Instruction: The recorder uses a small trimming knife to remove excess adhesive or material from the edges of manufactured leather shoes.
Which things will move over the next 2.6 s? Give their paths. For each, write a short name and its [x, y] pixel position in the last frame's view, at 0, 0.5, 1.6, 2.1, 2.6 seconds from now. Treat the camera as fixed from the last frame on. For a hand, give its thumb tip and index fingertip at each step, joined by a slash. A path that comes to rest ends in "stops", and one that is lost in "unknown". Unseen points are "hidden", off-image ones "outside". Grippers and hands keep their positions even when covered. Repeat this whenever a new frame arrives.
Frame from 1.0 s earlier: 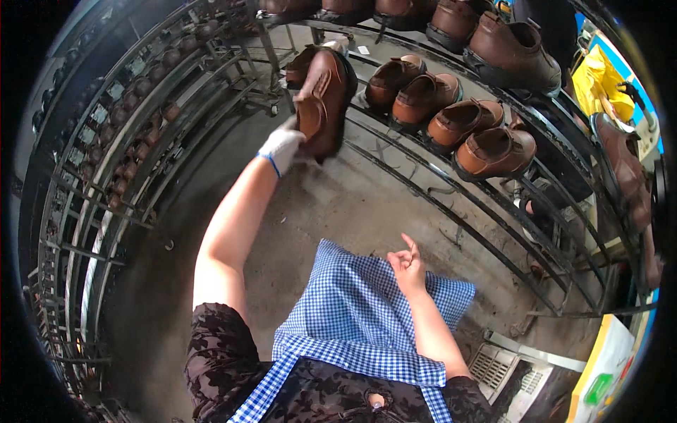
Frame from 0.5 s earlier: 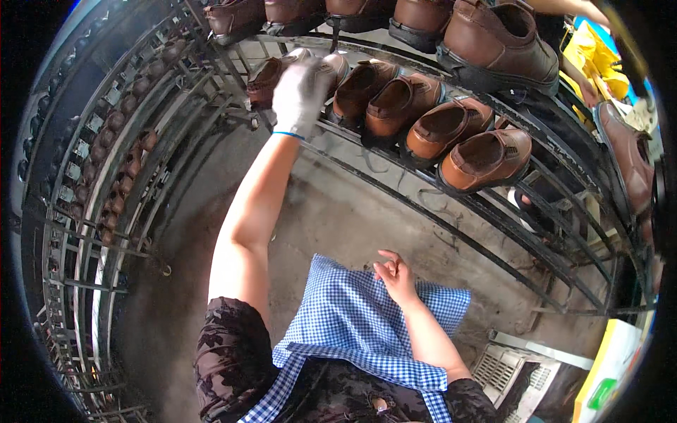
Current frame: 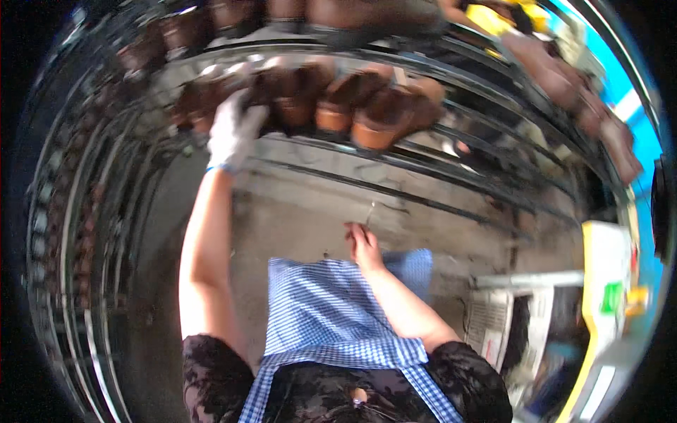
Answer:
wheeled metal shoe rack: [370, 122] [386, 110] [349, 106] [312, 112] [315, 112]
left hand: [251, 112]/[239, 100] [250, 135]/[252, 124] [252, 126]/[240, 118] [221, 120]/[232, 119] [225, 124]/[235, 124]
right hand: [356, 224]/[346, 226] [470, 158]/[458, 164] [458, 150]/[451, 153] [453, 154]/[443, 158] [457, 164]/[445, 174]

